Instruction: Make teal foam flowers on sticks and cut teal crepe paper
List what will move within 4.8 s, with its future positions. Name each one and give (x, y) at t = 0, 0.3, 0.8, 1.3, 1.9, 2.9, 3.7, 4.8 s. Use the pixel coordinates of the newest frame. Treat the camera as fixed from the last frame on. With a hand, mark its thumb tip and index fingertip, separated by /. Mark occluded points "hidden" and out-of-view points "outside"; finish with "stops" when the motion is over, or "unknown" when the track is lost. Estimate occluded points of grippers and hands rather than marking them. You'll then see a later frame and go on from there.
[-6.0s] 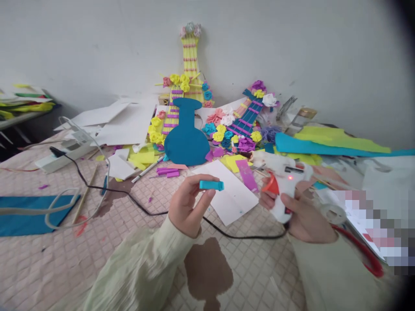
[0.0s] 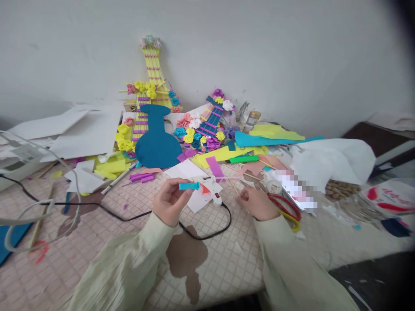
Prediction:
wooden stick: (247, 185) (247, 188) (210, 170) (199, 184) (198, 186) stops
left hand: (193, 190)/(187, 183) (194, 193)/(187, 185) (189, 187)/(181, 187) (191, 186)/(187, 181) (192, 189)/(194, 185) (192, 190)/(195, 188) (192, 185)/(194, 189) (192, 183)/(195, 192)
right hand: (241, 195)/(243, 199) (247, 199)/(247, 203) (212, 175)/(207, 177) (206, 188)/(204, 197) (206, 192)/(200, 190) (207, 199)/(198, 189) stops

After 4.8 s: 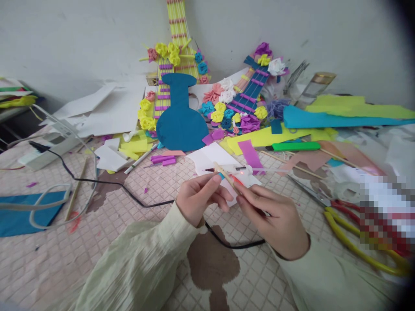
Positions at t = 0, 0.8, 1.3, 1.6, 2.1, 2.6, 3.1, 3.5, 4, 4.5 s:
small teal paper piece: (220, 176) (221, 176) (227, 181) (240, 188) (239, 196) (239, 195) (242, 199) (242, 201) (237, 203) (243, 211)
wooden stick: (231, 182) (235, 181) (245, 188) (266, 169) (266, 176) (270, 177) (263, 174) (264, 174) (272, 176) (275, 182)
left hand: (226, 177)/(227, 189) (228, 183)/(238, 174) (235, 185)/(241, 190) (239, 192)/(250, 188) (243, 200)/(254, 197) (242, 198)/(251, 194) (240, 199)/(250, 198) (238, 207)/(250, 196) (232, 212)/(243, 196) (250, 222)/(253, 204)
right hand: (243, 200)/(230, 187) (246, 200)/(233, 180) (260, 199)/(244, 191) (259, 183)/(252, 190) (251, 191)/(250, 197) (253, 192)/(252, 197) (252, 191)/(251, 199) (255, 195)/(249, 196) (257, 197)/(247, 196) (250, 204)/(244, 201)

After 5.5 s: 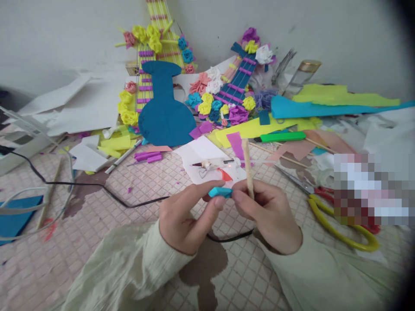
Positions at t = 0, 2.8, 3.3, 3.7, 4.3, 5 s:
small teal paper piece: (220, 193) (193, 151) (164, 165) (171, 172) (177, 175) (176, 175)
scissors with yellow and red handles: (323, 202) (289, 156) (230, 194) (227, 200) stops
left hand: (217, 203)/(223, 184) (192, 159)/(186, 139) (172, 177)/(152, 165) (177, 178)/(163, 170) (182, 181)/(172, 176) (181, 181)/(173, 177)
right hand: (232, 192)/(233, 202) (257, 165)/(255, 140) (222, 207)/(227, 171) (221, 213)/(225, 180) (215, 220)/(226, 186) (215, 216)/(230, 192)

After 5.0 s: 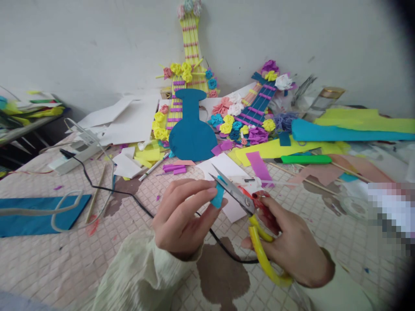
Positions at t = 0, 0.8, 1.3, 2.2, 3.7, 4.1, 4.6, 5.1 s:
small teal paper piece: (218, 193) (217, 193) (217, 192) (214, 191) (239, 199) (243, 203) (246, 204) (241, 202)
scissors with yellow and red handles: (255, 220) (256, 220) (257, 219) (261, 221) (386, 251) stops
left hand: (219, 197)/(220, 194) (218, 196)/(218, 194) (217, 196)/(217, 192) (215, 196)/(211, 189) (234, 211)/(234, 201) (239, 213)/(240, 203) (238, 214)/(242, 204) (237, 212)/(240, 199)
right hand: (241, 233)/(255, 211) (245, 228)/(253, 209) (246, 227)/(253, 208) (249, 237)/(252, 208) (269, 194)/(262, 194) (255, 199)/(252, 200) (258, 199)/(255, 203) (262, 191)/(260, 201)

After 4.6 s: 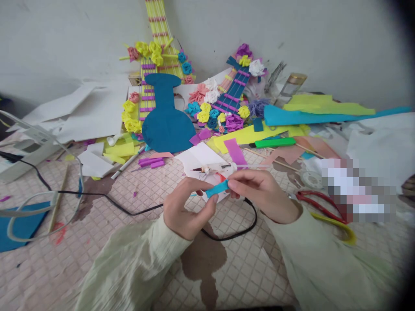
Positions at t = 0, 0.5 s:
right hand: (228, 183)/(225, 187) (233, 175)/(232, 185)

